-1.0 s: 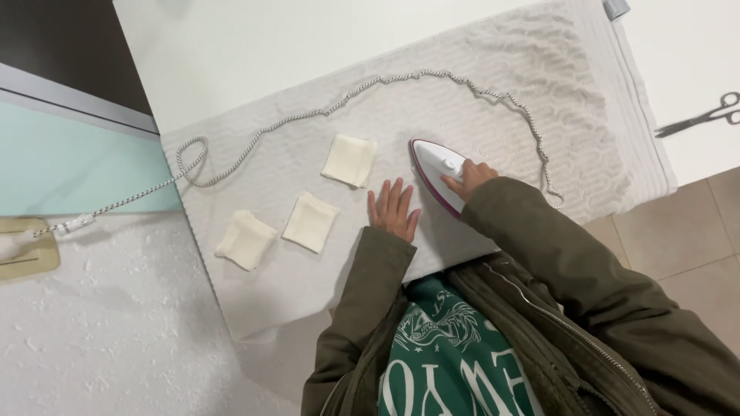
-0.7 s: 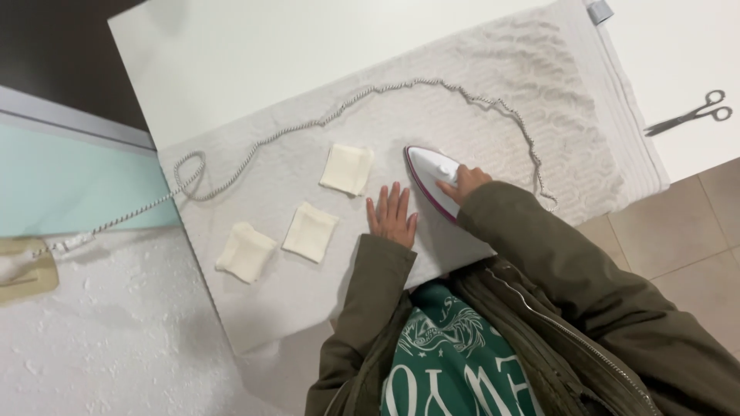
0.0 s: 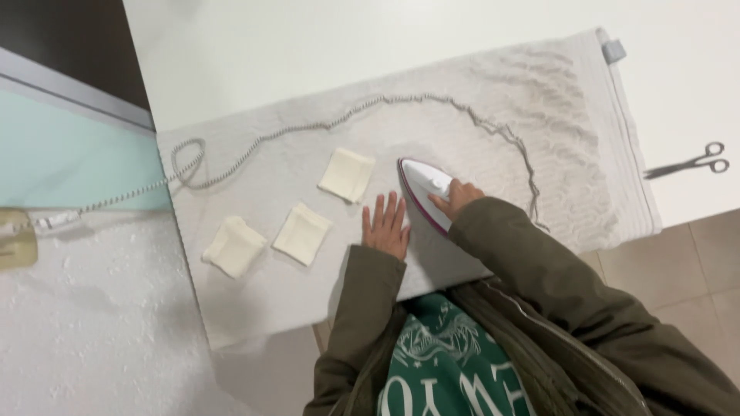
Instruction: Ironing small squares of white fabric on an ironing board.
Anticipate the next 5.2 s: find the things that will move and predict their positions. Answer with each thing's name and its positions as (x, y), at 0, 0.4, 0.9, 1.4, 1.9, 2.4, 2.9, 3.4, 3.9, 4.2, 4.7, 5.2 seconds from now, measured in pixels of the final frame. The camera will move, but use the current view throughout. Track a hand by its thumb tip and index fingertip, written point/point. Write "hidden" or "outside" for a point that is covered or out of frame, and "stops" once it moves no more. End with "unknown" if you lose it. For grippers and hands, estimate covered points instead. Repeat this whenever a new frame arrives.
white and purple iron: (432, 196) (434, 196) (436, 199) (437, 199) (436, 191) (445, 187) (447, 182) (450, 182) stops
left hand: (409, 222)/(403, 195) (408, 226)/(401, 198) (407, 227)/(401, 197) (407, 227)/(401, 196) (407, 228)/(402, 198) (427, 209)/(417, 177) stops
right hand: (430, 196)/(454, 191) (430, 197)/(455, 193) (431, 201)/(458, 198) (435, 202)/(461, 199) (435, 198)/(461, 197) (444, 192)/(468, 194) (444, 183)/(469, 184) (447, 180)/(473, 180) (452, 182)/(475, 183) stops

